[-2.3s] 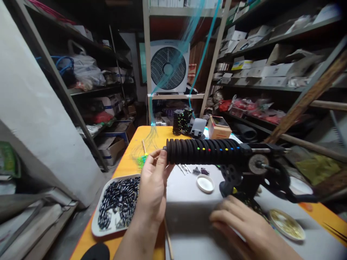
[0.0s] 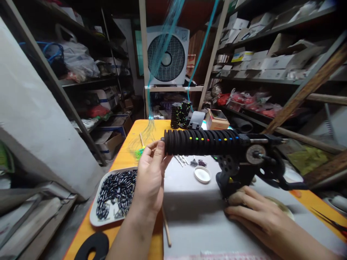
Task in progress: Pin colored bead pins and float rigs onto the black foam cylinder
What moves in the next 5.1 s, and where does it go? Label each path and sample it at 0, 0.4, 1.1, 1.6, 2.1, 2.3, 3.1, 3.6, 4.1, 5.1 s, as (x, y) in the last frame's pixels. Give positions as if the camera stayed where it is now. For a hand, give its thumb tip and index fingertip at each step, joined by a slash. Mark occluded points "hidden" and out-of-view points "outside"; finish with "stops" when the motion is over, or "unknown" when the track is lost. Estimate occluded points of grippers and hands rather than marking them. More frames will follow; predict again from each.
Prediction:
blue bead pin: hidden hidden hidden hidden hidden hidden hidden (218, 212) (181, 131) (174, 135)
right hand: (232, 213)/(227, 217) (206, 148)/(201, 150) (186, 136)/(184, 139) (206, 157)/(199, 152) (237, 210)/(239, 220) (235, 209)/(234, 214) (229, 213)/(227, 220) (221, 214)/(219, 219) (188, 134)/(186, 136) (181, 134)/(177, 139)

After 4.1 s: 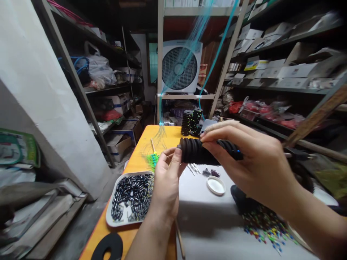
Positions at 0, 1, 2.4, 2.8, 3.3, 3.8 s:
blue bead pin: (201, 140) (194, 143) hidden hidden hidden hidden
red bead pin: hidden hidden (196, 146) (187, 144) (186, 143) hidden
right hand: (209, 143)/(206, 145) (200, 143)/(196, 147) (207, 145)/(202, 145) (196, 141)/(191, 146) (196, 142)/(190, 147) (206, 158)/(193, 155)

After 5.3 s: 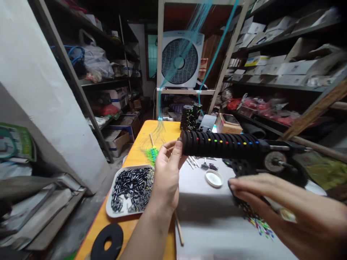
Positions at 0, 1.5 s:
right hand: (243, 197)/(233, 187) (188, 137)/(183, 141)

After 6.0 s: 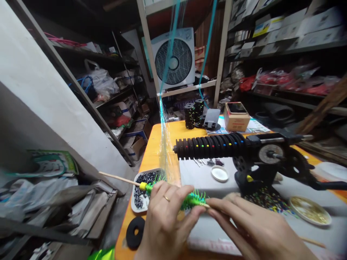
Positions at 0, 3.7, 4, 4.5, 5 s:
wooden stick of green float rigs: (171, 194) (160, 164) stops
small bunch of green float rigs: hidden (184, 197) (179, 197) (171, 197) (162, 198)
right hand: (218, 216)/(208, 205) (194, 197)/(188, 200) unknown

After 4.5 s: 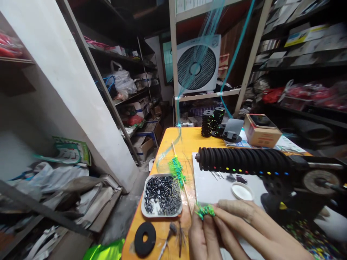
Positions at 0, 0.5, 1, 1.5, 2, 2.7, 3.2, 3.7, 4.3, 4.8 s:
small bunch of green float rigs: (193, 210) (183, 208) (171, 205) (191, 202) (183, 203) (174, 203) (208, 215) (184, 202) (181, 206) (220, 218)
single green float rig: hidden (216, 212) (202, 168) (204, 170) stops
single green float rig: hidden hidden hidden hidden (205, 197) (210, 171) stops
single green float rig: hidden hidden hidden hidden hidden hidden hidden (219, 191) (215, 171) (215, 171)

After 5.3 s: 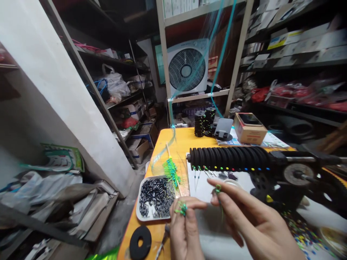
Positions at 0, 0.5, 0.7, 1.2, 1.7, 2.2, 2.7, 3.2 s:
small bunch of green float rigs: (182, 209) (176, 210) (184, 208) (211, 214) (182, 211) (185, 210) (211, 220) (180, 216)
single green float rig: (218, 190) (209, 170) stops
single green float rig: hidden hidden hidden hidden hidden hidden (222, 208) (226, 174)
left hand: (188, 208)/(204, 209) (181, 208)/(199, 212) (188, 207)/(207, 215) (216, 215)/(224, 209) (188, 207)/(199, 200) (192, 207)/(210, 211) (221, 220)/(227, 206) (190, 212)/(198, 198)
right hand: (218, 197)/(209, 184) (210, 175)/(219, 180) (218, 196)/(220, 192) (223, 210)/(217, 198) (220, 180)/(224, 176) (224, 195)/(227, 190) (224, 210)/(219, 212) (228, 175)/(232, 183)

